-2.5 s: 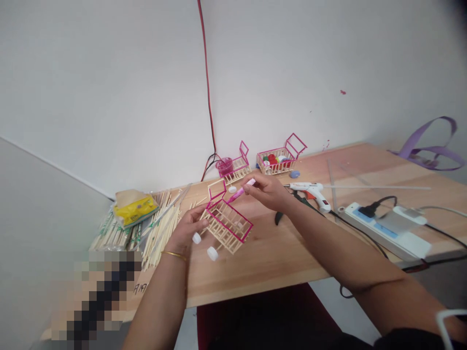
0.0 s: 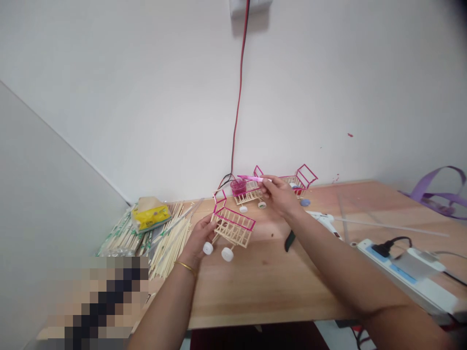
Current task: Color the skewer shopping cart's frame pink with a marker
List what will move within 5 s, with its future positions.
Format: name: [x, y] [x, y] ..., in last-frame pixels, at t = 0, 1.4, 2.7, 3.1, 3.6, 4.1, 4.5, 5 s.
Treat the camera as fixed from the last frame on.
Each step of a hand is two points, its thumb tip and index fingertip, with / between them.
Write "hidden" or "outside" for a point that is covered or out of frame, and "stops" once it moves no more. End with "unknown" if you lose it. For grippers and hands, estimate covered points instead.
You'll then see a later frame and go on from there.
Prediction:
skewer shopping cart with pink rim and white wheels: [233, 227] [244, 239] [226, 217] [226, 215] [225, 215] [225, 215] [221, 213] [220, 214]
pink and white brush-like marker: [252, 179] [257, 210] [256, 210] [256, 212] [256, 212] [256, 216] stops
left hand: [218, 222]/[223, 215] [229, 232]/[234, 217] [226, 225]/[214, 207] [226, 225]/[213, 207] [226, 225]/[212, 207] [225, 224]/[212, 207] [224, 224]/[211, 206] [223, 224]/[209, 204]
right hand: [263, 179]/[259, 179] [266, 212]/[261, 208] [266, 218]/[261, 212] [264, 220]/[258, 215] [263, 222]/[256, 216] [262, 223]/[256, 218] stops

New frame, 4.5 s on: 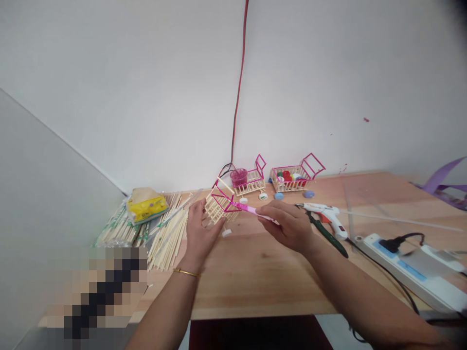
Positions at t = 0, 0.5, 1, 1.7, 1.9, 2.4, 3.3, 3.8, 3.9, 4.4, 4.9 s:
skewer shopping cart with pink rim and white wheels: [219, 205] [218, 206] [219, 206] [224, 208] [224, 209] [224, 209] [229, 212] stops
left hand: [222, 217]/[208, 198] [222, 217]/[206, 197] [222, 217]/[209, 198] [227, 219]/[216, 199] [226, 219]/[215, 199] [227, 219]/[216, 199] [230, 222]/[223, 202] stops

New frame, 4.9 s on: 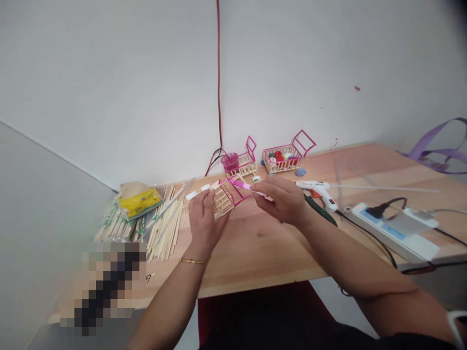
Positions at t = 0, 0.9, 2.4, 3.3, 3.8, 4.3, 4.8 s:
pink and white brush-like marker: [252, 189] [254, 194] [240, 195] [244, 194] [249, 188] stops
right hand: [255, 195]/[251, 191] [257, 195]/[253, 197] [247, 202]/[239, 196] [248, 201]/[243, 197] [252, 193]/[248, 191] stops

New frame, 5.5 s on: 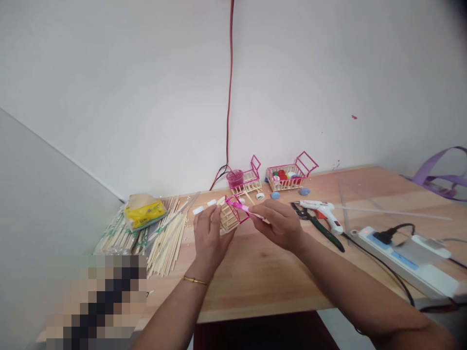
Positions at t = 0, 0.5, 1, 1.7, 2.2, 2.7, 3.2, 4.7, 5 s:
skewer shopping cart with pink rim and white wheels: [228, 217] [228, 215] [227, 214] [227, 214] [227, 214] [227, 215] [227, 214] [236, 217] [238, 219]
pink and white brush-like marker: [250, 210] [255, 208] [257, 209] [258, 207] [259, 205] [256, 208] [257, 208] [284, 192] [281, 192]
left hand: [232, 224]/[223, 205] [232, 224]/[224, 207] [230, 224]/[225, 208] [231, 224]/[226, 208] [231, 223]/[224, 208] [231, 223]/[224, 208] [231, 223]/[224, 208] [233, 230]/[229, 210] [236, 231]/[232, 211]
right hand: [254, 216]/[247, 213] [259, 214]/[253, 210] [260, 214]/[254, 213] [260, 212]/[255, 212] [262, 211]/[258, 209] [258, 212]/[254, 211] [259, 212]/[254, 211] [294, 177]/[292, 185] [289, 177]/[290, 186]

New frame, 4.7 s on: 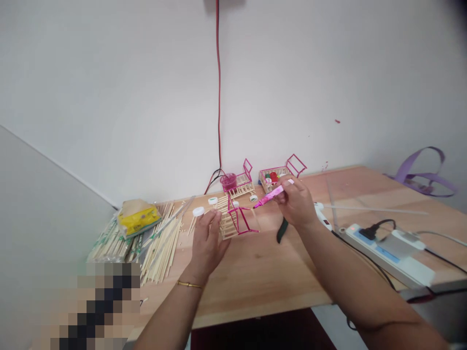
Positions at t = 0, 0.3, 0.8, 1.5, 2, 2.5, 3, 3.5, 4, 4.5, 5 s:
skewer shopping cart with pink rim and white wheels: [228, 220] [231, 222] [235, 224] [236, 225] [236, 242] [241, 248] [241, 244] [235, 245] [225, 248] [217, 250] [233, 251]
pink and white brush-like marker: [273, 193] [271, 194] [268, 197] [265, 196] [255, 190] [258, 201] [248, 209] [255, 197] [258, 193] [257, 195] [244, 212]
left hand: [227, 233]/[222, 213] [230, 234]/[225, 214] [234, 237]/[230, 218] [233, 239]/[228, 216] [213, 239]/[224, 219] [218, 245]/[229, 221] [220, 243]/[229, 220] [212, 234]/[226, 222] [207, 224]/[230, 222] [210, 222]/[229, 219] [216, 227]/[237, 228]
right hand: [281, 179]/[281, 187] [277, 180]/[279, 188] [273, 183]/[274, 191] [272, 184]/[272, 190] [268, 189]/[262, 185] [267, 203]/[262, 200] [259, 215]/[253, 211] [265, 202]/[259, 198] [270, 190]/[265, 189] [270, 190]/[264, 190] [254, 217]/[248, 212]

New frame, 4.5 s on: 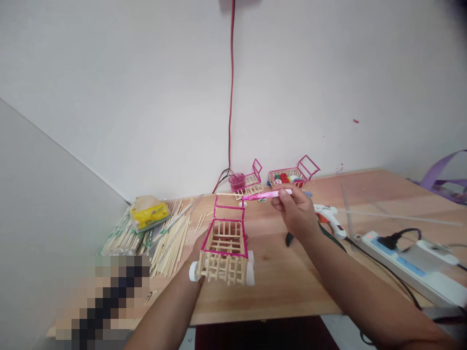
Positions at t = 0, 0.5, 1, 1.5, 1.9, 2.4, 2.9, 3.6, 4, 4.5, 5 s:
skewer shopping cart with pink rim and white wheels: [224, 249] [241, 251] [243, 251] [244, 252] [244, 252] [245, 247] [239, 221] [241, 225] [229, 217] stops
pink and white brush-like marker: [266, 195] [254, 212] [254, 213] [254, 215] [255, 214] [262, 206] [266, 193] [264, 198] [273, 188] [269, 194] [268, 196]
left hand: [218, 220]/[237, 219] [224, 225]/[245, 228] [226, 226]/[247, 228] [227, 227]/[246, 228] [226, 226]/[244, 227] [223, 233]/[236, 224] [232, 230]/[221, 205] [237, 238]/[229, 209] [227, 229]/[223, 207] [220, 225]/[222, 208] [223, 226]/[225, 211]
right hand: [280, 191]/[274, 190] [263, 217]/[257, 212] [262, 218]/[257, 214] [262, 219]/[257, 217] [263, 219]/[258, 216] [272, 207]/[267, 204] [277, 192]/[272, 190] [277, 195]/[271, 194] [287, 185]/[280, 184] [275, 193]/[274, 191] [274, 193]/[273, 192]

